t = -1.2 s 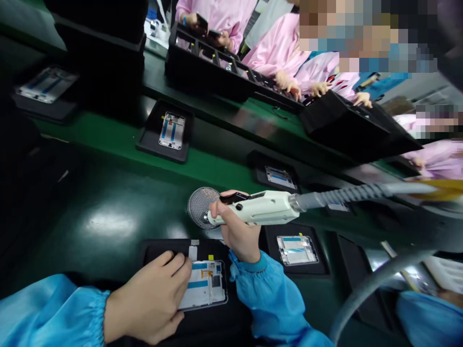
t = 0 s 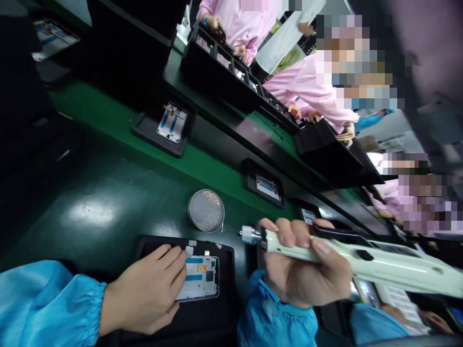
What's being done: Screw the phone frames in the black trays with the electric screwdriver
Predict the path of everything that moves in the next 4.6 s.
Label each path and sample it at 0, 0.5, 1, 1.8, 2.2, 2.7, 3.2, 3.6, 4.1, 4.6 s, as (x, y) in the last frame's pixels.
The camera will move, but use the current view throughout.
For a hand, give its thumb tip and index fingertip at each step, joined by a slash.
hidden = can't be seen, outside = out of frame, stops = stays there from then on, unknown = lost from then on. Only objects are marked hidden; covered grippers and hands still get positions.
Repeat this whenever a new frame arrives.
white electric screwdriver: (354, 258) (306, 278) (273, 272) (271, 279) (270, 279) (423, 318) (452, 338) (458, 339) outside (459, 338)
silver phone frame with blue strips: (191, 278) (191, 278) (191, 278) (191, 278) (191, 278) (215, 317) (219, 324) stops
left hand: (184, 303)/(186, 267) (183, 301)/(186, 266) (184, 300)/(188, 265) (185, 302)/(188, 266) (186, 301)/(186, 265) (192, 333)/(211, 320) (192, 331)/(211, 325) (196, 333)/(219, 325) (194, 332)/(219, 323) (194, 334)/(222, 322)
right hand: (312, 235)/(316, 224) (257, 256)/(264, 244) (225, 254)/(233, 242) (219, 258)/(226, 250) (219, 256)/(226, 250) (343, 269)/(354, 264) (347, 275)/(360, 271) (341, 276)/(359, 267) (341, 276)/(355, 266) (338, 275)/(355, 266)

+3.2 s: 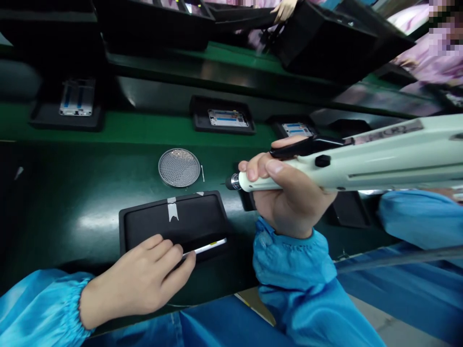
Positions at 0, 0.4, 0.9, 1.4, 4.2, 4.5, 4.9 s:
white electric screwdriver: (354, 164) (364, 162) (374, 159) (369, 161) hidden (297, 144) (212, 149)
silver phone frame with blue strips: (197, 251) (198, 252) (197, 251) (197, 252) (110, 109) stops
black tray: (223, 116) (223, 116) (223, 116) (223, 116) (180, 206) (176, 219) (169, 236)
silver phone frame with blue strips: (227, 119) (227, 119) (227, 119) (227, 119) (183, 203) (179, 215) (173, 232)
left hand: (176, 262)/(193, 254) (181, 264)/(202, 253) (180, 264)/(202, 251) (183, 265)/(208, 251) (128, 242)/(136, 235) unknown

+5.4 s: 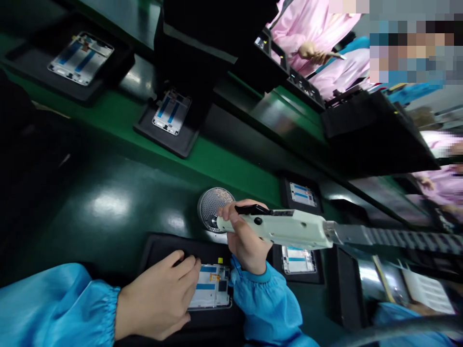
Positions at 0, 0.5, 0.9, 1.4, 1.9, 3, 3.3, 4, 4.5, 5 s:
white electric screwdriver: (276, 227) (274, 229) (273, 227) (389, 273) (415, 329) (293, 296) (291, 299) (350, 344) (276, 290) (263, 285)
left hand: (198, 314)/(199, 274) (196, 312)/(198, 271) (197, 312)/(198, 271) (195, 311)/(198, 269) (195, 301)/(198, 263) (195, 300)/(197, 264) (196, 302)/(197, 264) (198, 305)/(199, 268) (194, 312)/(204, 281) (198, 316)/(208, 286)
right hand: (231, 212)/(240, 206) (231, 212)/(239, 207) (231, 211)/(239, 206) (314, 239)/(328, 226) (318, 278)/(333, 265) (232, 265)/(239, 260) (232, 268)/(239, 263) (331, 316)/(300, 290) (267, 271)/(259, 288) (275, 283)/(256, 272)

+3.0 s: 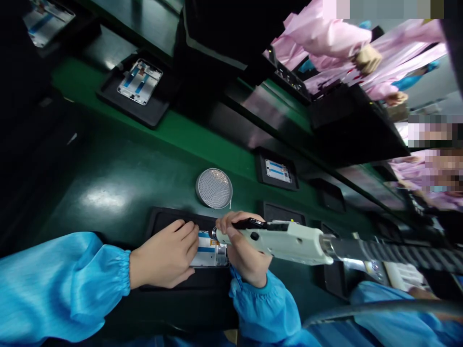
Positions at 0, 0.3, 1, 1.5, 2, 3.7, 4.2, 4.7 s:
white electric screwdriver: (279, 241) (277, 244) (317, 256) (264, 235) (254, 235) hidden (245, 230) (282, 237)
left hand: (197, 268)/(198, 238) (198, 268)/(197, 237) (199, 271)/(199, 241) (196, 278)/(204, 251) (200, 279)/(208, 255) (200, 276)/(208, 253) (199, 275)/(206, 254) (196, 275)/(205, 250)
right hand: (228, 227)/(235, 222) (228, 229)/(234, 224) (304, 241)/(282, 231) (258, 223)/(251, 237) (264, 233)/(248, 226) unknown

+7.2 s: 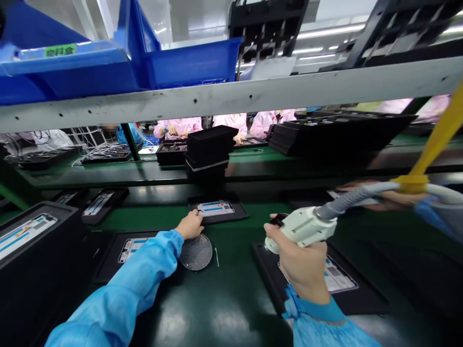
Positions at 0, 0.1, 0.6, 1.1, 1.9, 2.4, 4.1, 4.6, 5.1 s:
white electric screwdriver: (304, 227) (306, 226) (339, 224) (293, 234) (203, 235) (200, 235) (196, 287) (185, 283) hidden
black tray: (218, 210) (216, 208) (195, 220) outside outside stops
silver phone frame with blue strips: (216, 208) (214, 206) (192, 221) outside (184, 337) stops
left hand: (203, 226)/(201, 218) (204, 225)/(202, 217) (165, 249)/(166, 248) outside outside outside outside/(197, 344) outside/(200, 345) outside/(201, 345)
right hand: (266, 220)/(274, 216) (268, 220)/(277, 216) (286, 217)/(296, 216) (251, 232)/(262, 226) (187, 242)/(191, 237) (185, 242)/(188, 237) (193, 288)/(193, 279) (193, 289)/(180, 272) unknown

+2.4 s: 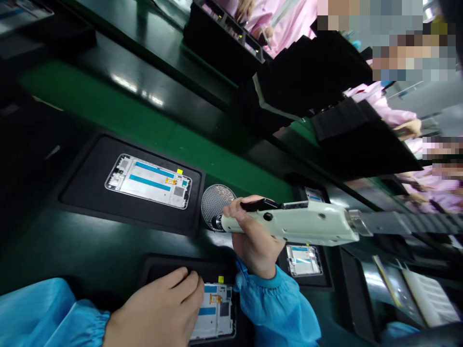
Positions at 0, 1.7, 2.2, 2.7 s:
white electric screwdriver: (293, 223) outside (305, 339) hidden
right hand: (237, 209)/(244, 204) (304, 337)/(266, 288) outside/(259, 282) unknown

